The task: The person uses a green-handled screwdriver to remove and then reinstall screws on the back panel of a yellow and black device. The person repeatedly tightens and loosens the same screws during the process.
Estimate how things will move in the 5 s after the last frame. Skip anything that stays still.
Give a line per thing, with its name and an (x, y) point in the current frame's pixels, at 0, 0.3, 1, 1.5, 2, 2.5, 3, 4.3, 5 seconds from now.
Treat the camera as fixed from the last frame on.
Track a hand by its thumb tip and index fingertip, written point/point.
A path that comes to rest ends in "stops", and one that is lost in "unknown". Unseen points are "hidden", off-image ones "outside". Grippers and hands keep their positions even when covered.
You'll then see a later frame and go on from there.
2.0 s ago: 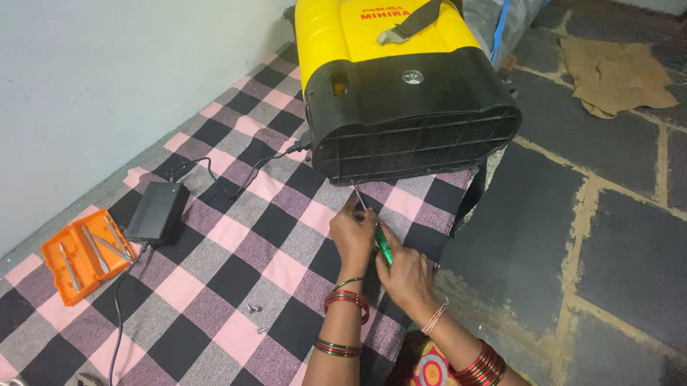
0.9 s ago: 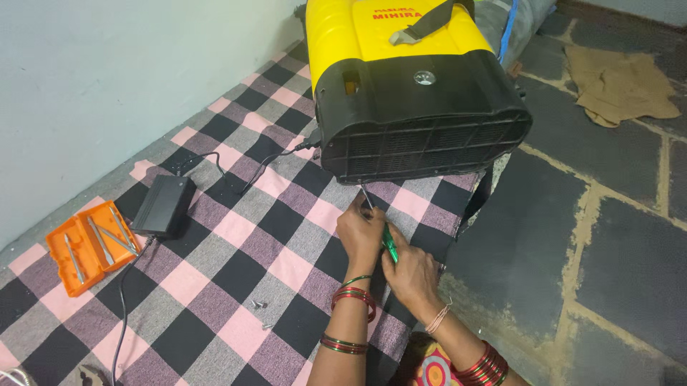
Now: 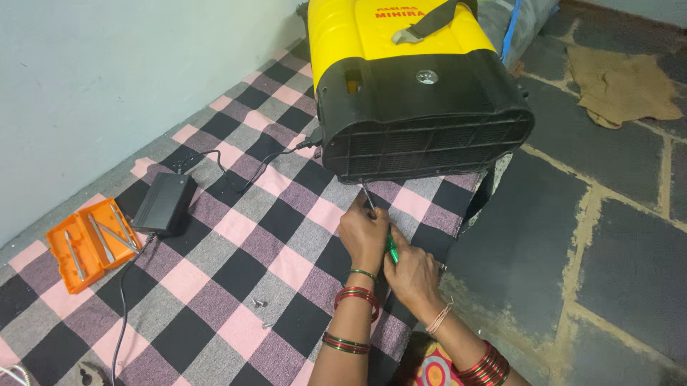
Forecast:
green-handled screwdriver: (383, 225) (383, 225) (377, 221) (376, 225) (375, 226) (377, 224) (361, 237) (348, 232) (339, 230)
left hand: (379, 210)/(364, 192) (380, 211)/(366, 196) (373, 213)/(370, 207) (377, 214)/(376, 213) (377, 217)/(371, 217) (379, 215)/(377, 211) (370, 200)/(375, 200) (237, 284)/(238, 279) (248, 291)/(249, 290)
right hand: (386, 254)/(393, 221) (386, 254)/(394, 221) (381, 241)/(381, 222) (381, 233)/(372, 236) (375, 254)/(386, 244) (378, 240)/(379, 252) (365, 274)/(371, 263) (355, 251)/(359, 244) (347, 252)/(353, 242)

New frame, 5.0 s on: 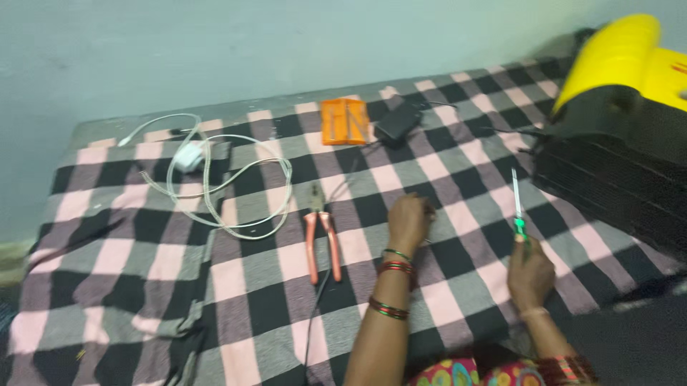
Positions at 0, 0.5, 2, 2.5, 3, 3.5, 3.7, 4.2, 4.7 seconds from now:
green-handled screwdriver: (520, 220) (518, 217) (521, 223) (538, 217) (546, 224) (550, 222) (547, 223) (538, 224) (539, 223)
small silver screw: hidden hidden (455, 187) (496, 171) (546, 165) (561, 170) (556, 171) (547, 166) (544, 166)
left hand: (428, 213)/(430, 213) (425, 198)/(426, 194) (456, 190)/(455, 174) (493, 176)/(492, 166) (537, 170)/(538, 165) (552, 174)/(553, 172) (544, 169)/(546, 168) (540, 166)/(542, 165) (538, 168)/(540, 167)
right hand: (517, 238)/(523, 237) (521, 238)/(518, 250) (520, 239)/(517, 236) (539, 236)/(530, 227) (547, 245)/(551, 234) (549, 245)/(551, 234) (546, 246)/(550, 235) (541, 246)/(542, 234) (541, 246)/(543, 234)

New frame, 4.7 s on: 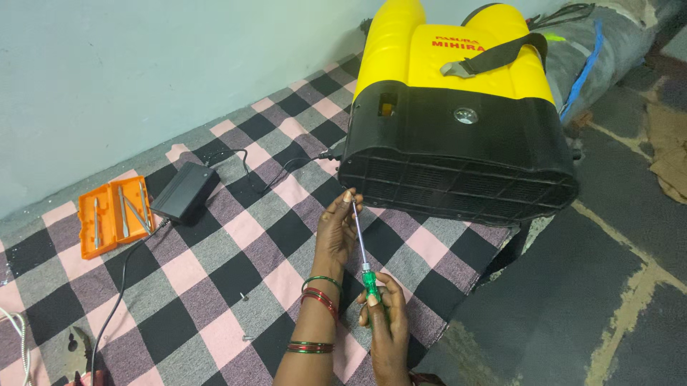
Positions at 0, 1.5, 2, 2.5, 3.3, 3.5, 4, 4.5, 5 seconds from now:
green-handled screwdriver: (366, 267) (394, 252) (409, 240) (408, 237) (408, 234) (408, 233) (403, 229) stops
small silver screw: (352, 195) (392, 173) (406, 160) stops
left hand: (348, 197)/(353, 192) (387, 181)/(384, 168) (401, 166)/(383, 164) (398, 162)/(383, 165) (391, 159)/(385, 165) (394, 161)/(386, 162) (394, 163)/(386, 161) (405, 166)/(409, 175) (405, 167)/(410, 177)
right hand: (374, 297)/(375, 276) (393, 284)/(403, 260) (409, 269)/(415, 247) (411, 266)/(414, 245) (417, 262)/(411, 242) (416, 261)/(407, 242) (416, 257)/(395, 262) (413, 263)/(389, 245) (411, 272)/(384, 258)

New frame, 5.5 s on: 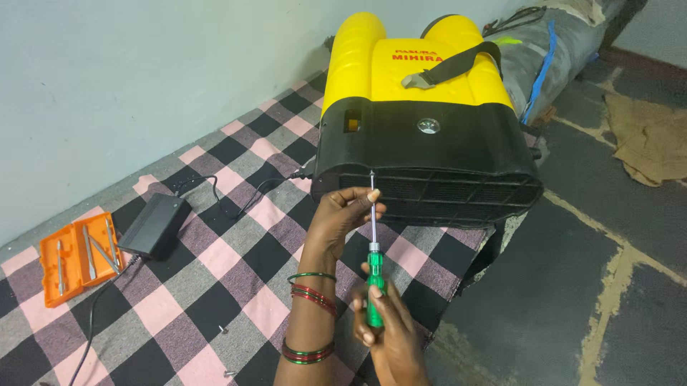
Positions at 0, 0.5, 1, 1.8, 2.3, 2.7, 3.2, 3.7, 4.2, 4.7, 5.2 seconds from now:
left hand: (375, 194)/(378, 195) (371, 187)/(381, 197) (374, 243)/(394, 243) (381, 251)/(402, 237) (388, 254)/(395, 244) (379, 247)/(394, 243) (382, 255)/(378, 247) (380, 246)/(397, 245) (392, 241)/(388, 248) (382, 239)/(392, 240) (389, 241)/(384, 241)
right hand: (380, 288)/(362, 270) (391, 283)/(364, 272) (390, 281)/(365, 272) (396, 276)/(368, 274) (387, 281)/(372, 287) (400, 277)/(369, 291) (376, 293)/(379, 277) (405, 280)/(370, 276) (388, 285)/(376, 278) (396, 279)/(365, 275) (390, 284)/(372, 277)

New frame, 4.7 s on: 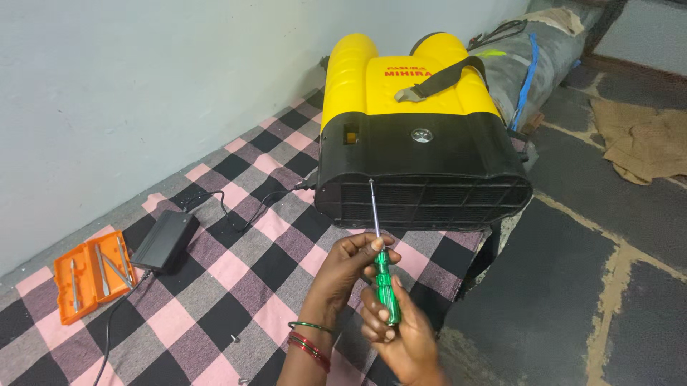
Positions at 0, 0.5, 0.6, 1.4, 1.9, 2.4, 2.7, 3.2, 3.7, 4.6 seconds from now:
left hand: (382, 242)/(391, 243) (389, 244)/(384, 245) (381, 244)/(389, 245) (391, 249)/(387, 255) (382, 251)/(401, 242) (388, 255)/(390, 244) (379, 249)/(400, 241) (393, 253)/(395, 246) (380, 245)/(396, 240) (379, 246)/(394, 243)
right hand: (397, 280)/(367, 277) (392, 286)/(374, 280) (401, 283)/(369, 277) (379, 295)/(381, 275) (401, 284)/(375, 284) (374, 293)/(364, 290) (402, 287)/(379, 284) (385, 304)/(395, 289) (401, 288)/(372, 280) (398, 292)/(368, 284)

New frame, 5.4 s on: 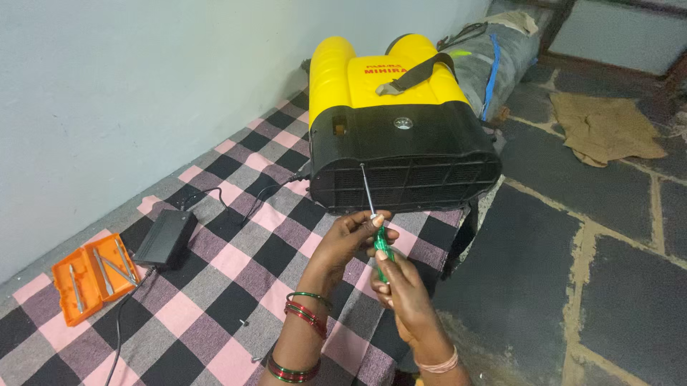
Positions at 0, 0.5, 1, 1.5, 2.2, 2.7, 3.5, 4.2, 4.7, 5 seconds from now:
left hand: (381, 219)/(389, 216) (383, 217)/(386, 219) (382, 218)/(390, 212) (388, 222)/(392, 216) (387, 219)/(391, 214) (373, 219)/(381, 211) (380, 220)/(387, 210) (351, 194)/(334, 169) (338, 187)/(348, 143) (343, 192)/(349, 145)
right hand: (382, 253)/(366, 254) (382, 262)/(386, 244) (401, 248)/(375, 245) (382, 254)/(389, 258) (383, 260)/(387, 256) (392, 244)/(367, 245) (399, 241)/(376, 241) (382, 243)/(397, 217) (384, 234)/(377, 216) (388, 227)/(390, 227)

